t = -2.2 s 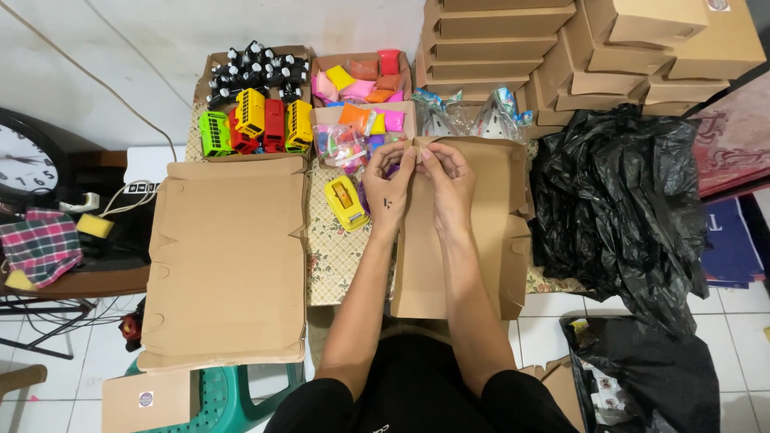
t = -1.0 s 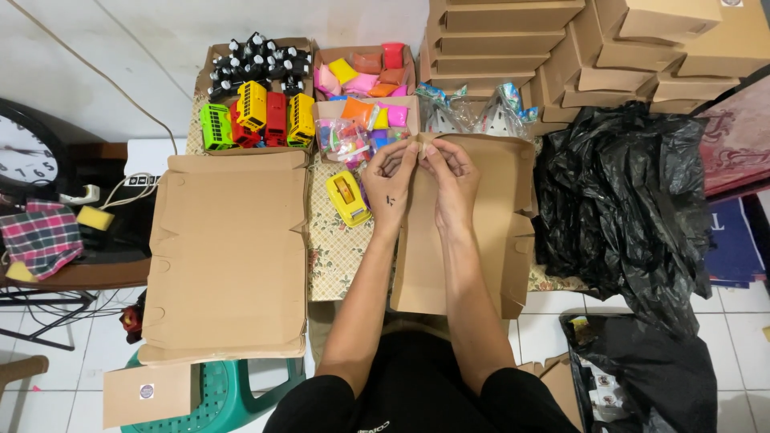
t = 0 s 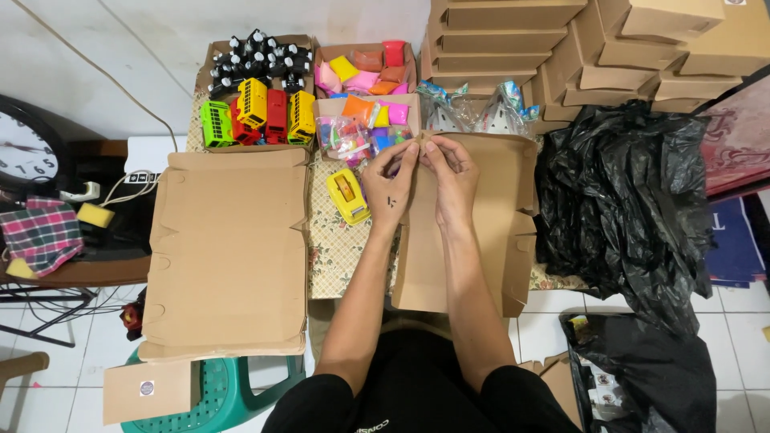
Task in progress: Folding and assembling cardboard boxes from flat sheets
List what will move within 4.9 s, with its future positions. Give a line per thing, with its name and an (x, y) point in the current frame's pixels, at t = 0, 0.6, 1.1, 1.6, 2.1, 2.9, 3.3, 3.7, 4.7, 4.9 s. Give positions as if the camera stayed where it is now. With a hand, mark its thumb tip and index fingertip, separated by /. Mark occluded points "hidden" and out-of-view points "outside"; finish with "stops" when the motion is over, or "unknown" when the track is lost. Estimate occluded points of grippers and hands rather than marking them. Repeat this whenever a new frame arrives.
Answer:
brown cardboard folding box: (467, 221) (468, 219) (467, 220) (468, 224) (446, 217) (449, 188) (445, 179) (460, 195) (451, 149) (430, 171)
left hand: (416, 148)/(415, 142) (419, 148)/(422, 135) (407, 150)/(409, 132) (402, 144)/(412, 133) (401, 143)/(406, 125) (406, 151)/(387, 102) (390, 145)/(402, 129) (425, 157)/(429, 111) (368, 107)/(361, 83) (381, 113)/(379, 106)
right hand: (429, 145)/(433, 139) (426, 147)/(433, 141) (416, 148)/(417, 150) (410, 147)/(413, 159) (470, 142)/(488, 120) (540, 148)/(547, 122) (524, 156)/(555, 122) (466, 109)/(462, 111) (539, 120)/(532, 100) (516, 149)/(507, 131)

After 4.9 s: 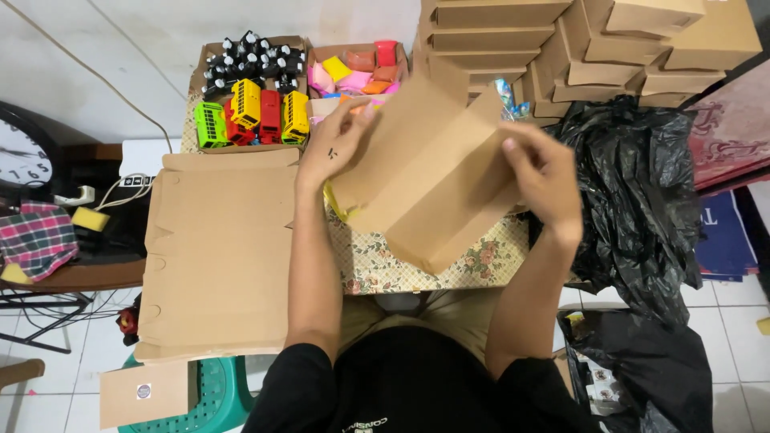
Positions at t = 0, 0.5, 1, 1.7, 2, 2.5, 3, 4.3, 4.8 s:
brown cardboard folding box: (423, 166) (403, 176) (401, 166) (389, 173) (389, 164) (386, 162) (391, 166) (391, 169) (393, 161)
left hand: (375, 110)/(373, 103) (369, 102)/(373, 93) (406, 100)/(406, 86) (461, 117)/(420, 101) (461, 112)/(428, 93) (449, 114)/(445, 110) (458, 114)/(452, 108) (445, 120)/(443, 112) (463, 120)/(460, 111)
right hand: (507, 143)/(498, 126) (466, 168)/(477, 124) (469, 128)/(467, 110) (463, 110)/(463, 103) (450, 117)/(461, 108) (462, 116)/(460, 112) (460, 119)/(460, 114) (456, 118)/(456, 116) (468, 118)/(470, 114)

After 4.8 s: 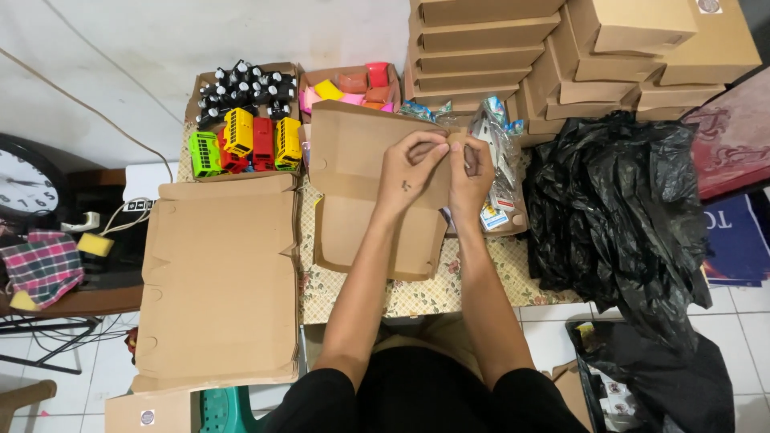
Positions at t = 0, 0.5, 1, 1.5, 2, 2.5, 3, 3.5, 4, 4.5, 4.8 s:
left hand: (449, 149)/(446, 140) (449, 148)/(447, 140) (444, 145)/(441, 134) (438, 142)/(438, 134) (439, 144)/(440, 137) (436, 145)/(440, 136) (439, 145)/(440, 134) (454, 148)/(442, 133) (446, 143)/(441, 138) (447, 149)/(446, 142) (456, 167)/(456, 143)
right hand: (455, 145)/(457, 141) (461, 145)/(463, 141) (451, 147)/(452, 144) (458, 145)/(457, 142) (459, 144)/(457, 141) (453, 146)/(451, 143) (451, 146)/(449, 146) (446, 147)/(443, 143) (445, 150)/(448, 131) (453, 145)/(441, 126) (456, 141)/(454, 122)

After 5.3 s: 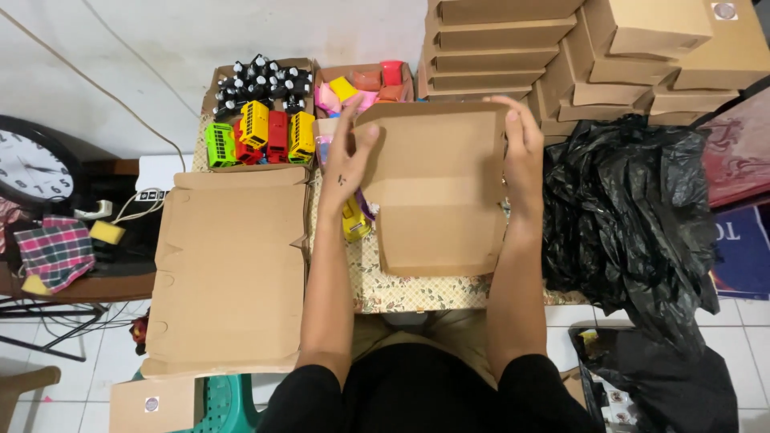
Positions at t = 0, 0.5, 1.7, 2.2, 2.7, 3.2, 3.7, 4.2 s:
brown cardboard folding box: (436, 189) (440, 185) (450, 193) stops
left hand: (380, 120)/(362, 91) (372, 129)/(382, 112) (387, 133)/(380, 113) (393, 135)/(385, 120) (399, 138)/(391, 122) (400, 138)/(392, 123) (401, 135)/(396, 131) (396, 135)/(398, 134)
right hand: (513, 111)/(493, 97) (413, 123)/(403, 94) (408, 134)/(422, 118) (407, 138)/(412, 133) stops

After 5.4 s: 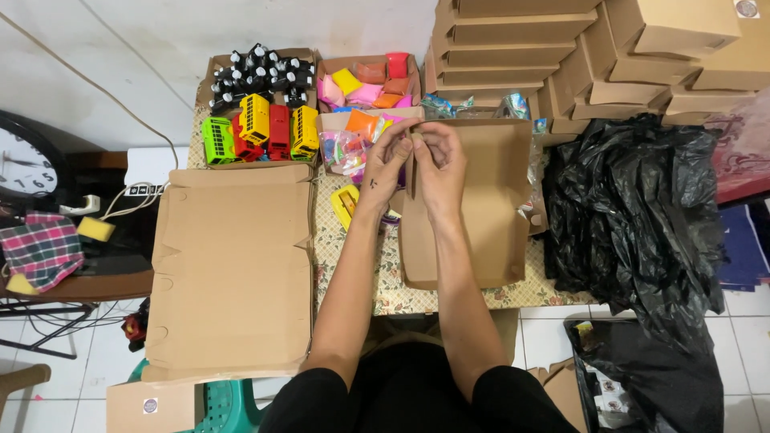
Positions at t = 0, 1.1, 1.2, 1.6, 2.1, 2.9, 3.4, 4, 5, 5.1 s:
brown cardboard folding box: (466, 202) (460, 200) (460, 203) (452, 209) (482, 177) (461, 156) (460, 140) (418, 124) (461, 113) (462, 114)
left hand: (409, 137)/(412, 118) (399, 134)/(410, 121) (397, 133)/(407, 120) (396, 136)/(407, 119) (416, 151)/(424, 130) (469, 83)/(476, 59) (474, 149)/(466, 101) (432, 124)/(451, 113) (376, 118)/(371, 99) (373, 120)/(372, 97)
right hand: (417, 141)/(422, 126) (404, 135)/(404, 144) (397, 137)/(399, 137) (431, 128)/(434, 112) (567, 107)/(582, 79) (527, 134)/(522, 115) (536, 139)/(527, 115) (480, 141)/(485, 111) (513, 142)/(510, 131) (514, 140)/(512, 129)

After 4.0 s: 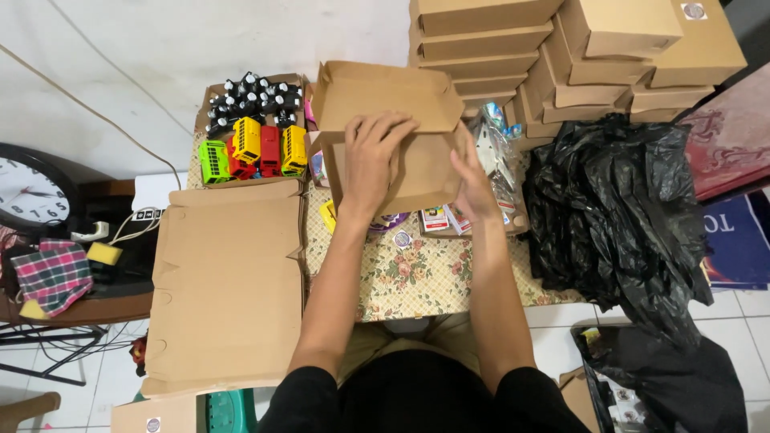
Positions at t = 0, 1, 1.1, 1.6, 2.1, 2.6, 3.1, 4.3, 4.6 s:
brown cardboard folding box: (391, 136) (433, 124) (433, 125) (428, 137) (407, 157) (401, 167) (407, 144) (368, 129) (357, 130)
left hand: (401, 135)/(417, 123) (351, 133)/(345, 116) (348, 135)/(346, 114) (368, 152)/(370, 149) (344, 131)/(341, 117) (342, 102)/(339, 84) (350, 105)/(319, 75) (420, 151)/(418, 141) (413, 150)/(408, 139)
right hand: (451, 148)/(456, 120) (488, 148)/(485, 139) (487, 146)/(486, 136) (481, 149)/(484, 135) (456, 160)/(456, 146) (450, 169)/(448, 148) (454, 162)/(449, 149) (423, 148)/(420, 137) (412, 158)/(418, 146)

